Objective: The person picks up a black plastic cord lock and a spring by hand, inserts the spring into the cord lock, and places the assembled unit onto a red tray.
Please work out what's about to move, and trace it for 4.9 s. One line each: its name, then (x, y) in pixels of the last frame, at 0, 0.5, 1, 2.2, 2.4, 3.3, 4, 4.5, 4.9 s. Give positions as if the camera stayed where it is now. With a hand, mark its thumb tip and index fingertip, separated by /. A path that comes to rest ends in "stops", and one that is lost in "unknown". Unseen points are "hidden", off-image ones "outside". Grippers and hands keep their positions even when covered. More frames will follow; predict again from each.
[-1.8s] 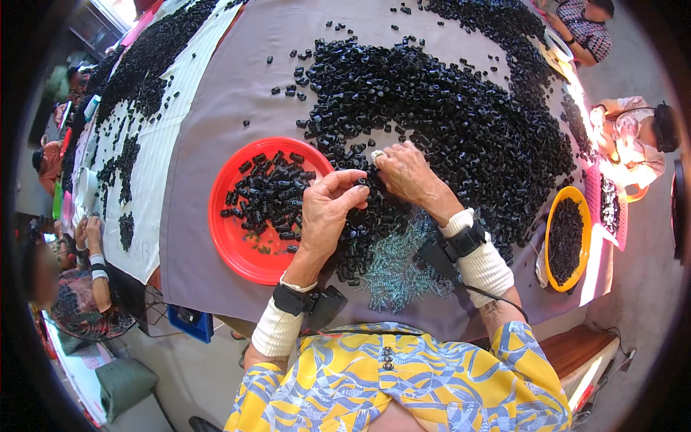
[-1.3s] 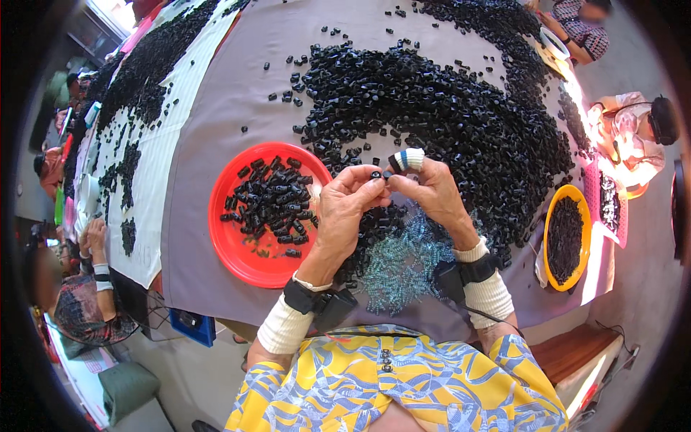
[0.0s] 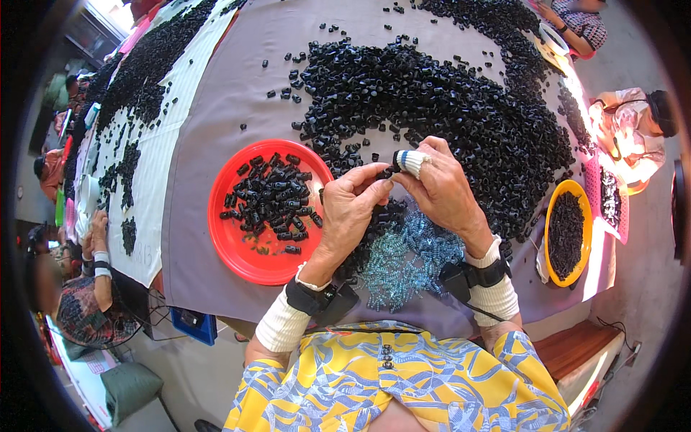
black plastic cord lock: (383, 175) (388, 177) (389, 179) (392, 186) (393, 186) (400, 185) (398, 189) (404, 207) (405, 208)
left hand: (387, 181)/(386, 166) (389, 185)/(390, 170) (388, 188)/(391, 171) (388, 195)/(393, 179) (389, 195)/(394, 180) (387, 184)/(399, 187) (385, 186)/(397, 188) (390, 196)/(404, 205) (388, 200)/(400, 208)
right hand: (397, 179)/(404, 170) (399, 183)/(407, 174) (403, 184)/(412, 178) (405, 196)/(410, 193) (406, 197)/(410, 192) (393, 196)/(410, 184) (395, 197)/(411, 189) (396, 212)/(410, 205) (394, 213)/(410, 206)

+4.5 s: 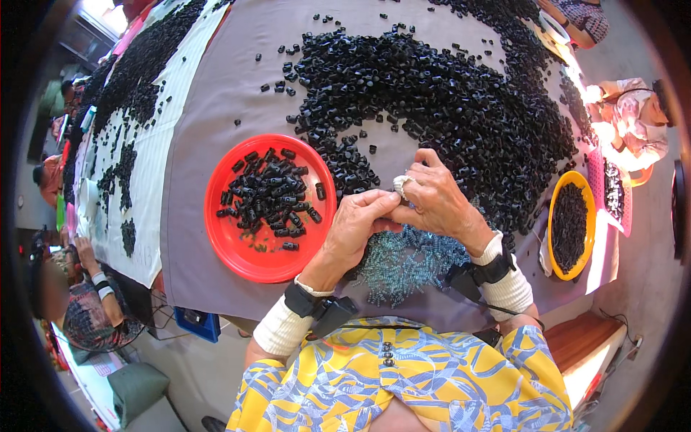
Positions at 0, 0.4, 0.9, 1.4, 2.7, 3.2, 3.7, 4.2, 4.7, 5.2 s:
black plastic cord lock: hidden hidden hidden hidden (373, 168) (381, 171) (393, 181) (396, 185) (366, 173) (358, 167)
black cord lock plunger: hidden hidden hidden hidden hidden hidden hidden hidden (383, 138) (385, 152)
left hand: (388, 190)/(403, 198) (386, 194)/(399, 201) (251, 187)/(277, 189) (323, 173)/(339, 178) (372, 170)/(372, 163) (382, 180)/(383, 166) (390, 190)/(393, 172) (397, 192)/(400, 176) (365, 181)/(370, 167) (355, 172)/(360, 161)
right hand: (395, 206)/(409, 198) (393, 206)/(409, 199) (421, 168)/(428, 164) (420, 168)/(420, 164) (402, 173)/(408, 169) (400, 174)/(410, 164) (404, 186)/(410, 173) (405, 185)/(404, 164) (382, 145)/(393, 143) (386, 161)/(394, 151)

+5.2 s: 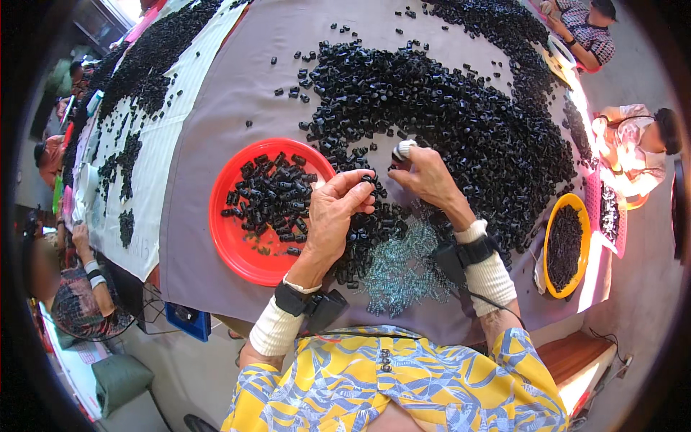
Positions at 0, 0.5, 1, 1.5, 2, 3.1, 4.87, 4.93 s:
black plastic cord lock: (368, 179) (386, 183) (388, 175) (394, 180) (395, 184) (394, 189) hidden hidden
black cord lock plunger: (393, 166) (398, 188) (404, 179) (401, 179) (402, 181) (400, 187) hidden hidden
left hand: (365, 183)/(370, 173) (385, 187)/(391, 176) (388, 182)/(390, 166) (394, 188)/(397, 171) (391, 195)/(398, 175) (389, 197)/(395, 181) (355, 191)/(365, 187) (353, 189)/(363, 185)
right hand: (393, 174)/(401, 166) (399, 200)/(402, 181) (411, 187)/(415, 183) (404, 186)/(415, 178) (407, 189)/(413, 182) (413, 200)/(413, 193) (368, 143)/(377, 139) (368, 143)/(376, 139)

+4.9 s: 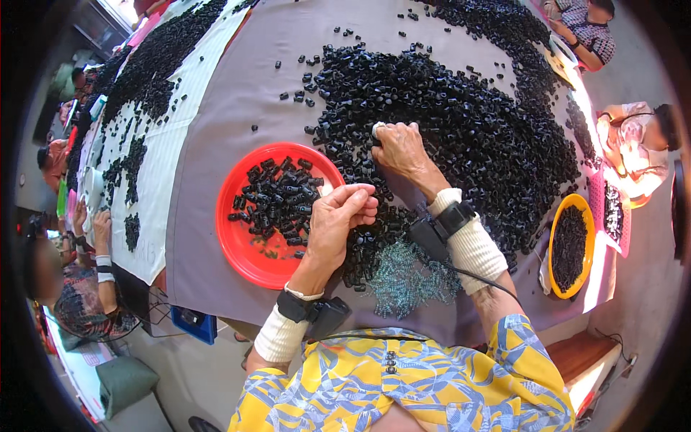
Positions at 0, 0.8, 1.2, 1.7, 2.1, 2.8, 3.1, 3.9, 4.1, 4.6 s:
black plastic cord lock: hidden (393, 184) (401, 183) (399, 188) (404, 197) (408, 213) hidden hidden hidden hidden
left hand: (361, 192)/(370, 188) (386, 186)/(394, 188) (386, 183)/(400, 186) (387, 183)/(402, 187) (386, 187)/(402, 197) (396, 212)/(410, 216) (284, 189)/(309, 190) (334, 192)/(347, 193) (339, 191)/(352, 192) (342, 190)/(355, 191)
right hand: (375, 146)/(383, 142) (403, 195)/(412, 180) (398, 192)/(412, 182) (396, 197)/(409, 188) (399, 207)/(415, 198) (401, 222)/(418, 210) (408, 183)/(419, 176) (386, 171)/(386, 163) (382, 174)/(383, 164) (383, 171)/(391, 165)

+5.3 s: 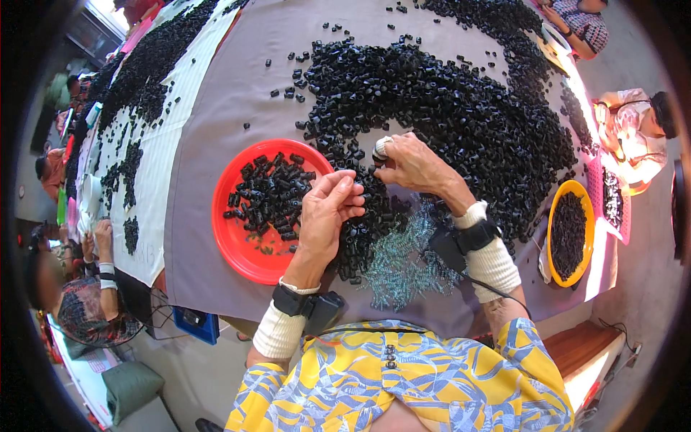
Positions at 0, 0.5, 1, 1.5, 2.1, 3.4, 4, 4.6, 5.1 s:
black plastic cord lock: (379, 163) (371, 186) (379, 189) (393, 196) (411, 216) (386, 189) (361, 176) (360, 170) (386, 175)
black cord lock plunger: hidden hidden hidden hidden hidden hidden (378, 148) (381, 157) (396, 176)
left hand: (343, 178)/(353, 177) (360, 185)/(370, 180) (367, 188)/(375, 182) (383, 195)/(389, 189) (413, 221)/(416, 211) (388, 194)/(390, 186) (360, 181)/(360, 173) (361, 174)/(362, 167) (385, 179)/(384, 169)
right hand: (379, 171)/(388, 162) (409, 191)/(415, 186) (412, 192)/(416, 187) (402, 195)/(410, 187) (418, 214)/(417, 199) (394, 181)/(399, 181) (381, 149)/(390, 145) (386, 158)/(393, 161) (402, 181)/(408, 182)

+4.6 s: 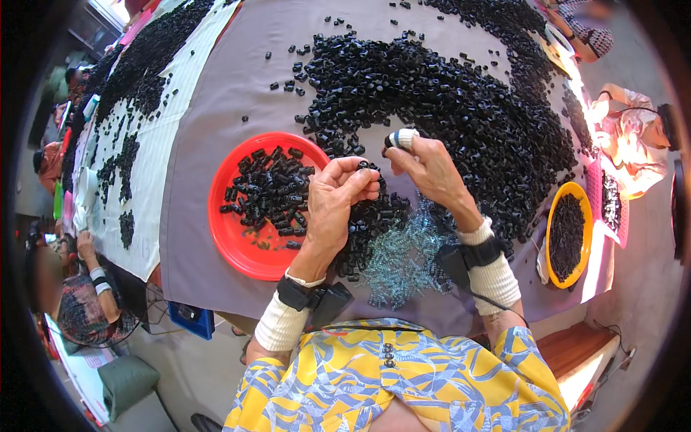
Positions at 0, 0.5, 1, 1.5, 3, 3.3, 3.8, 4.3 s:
black plastic cord lock: (364, 165) (391, 171) (401, 175) (402, 179) (405, 185) (402, 186) (407, 182) (408, 185)
black cord lock plunger: (385, 152) (401, 173) (413, 169) (409, 176) (410, 183) hidden hidden hidden
left hand: (365, 169)/(366, 162) (389, 175)/(389, 164) (400, 181)/(402, 168) (403, 184)/(405, 171) (400, 194)/(406, 178) (397, 195)/(402, 180) (402, 185)/(408, 176) (397, 180)/(411, 188)
right hand: (391, 153)/(398, 157) (407, 177)/(413, 179) (419, 175)/(425, 168) (414, 185)/(420, 176) (422, 197)/(424, 192) (419, 196)/(420, 193) (404, 194)/(418, 184) (402, 196)/(418, 184)

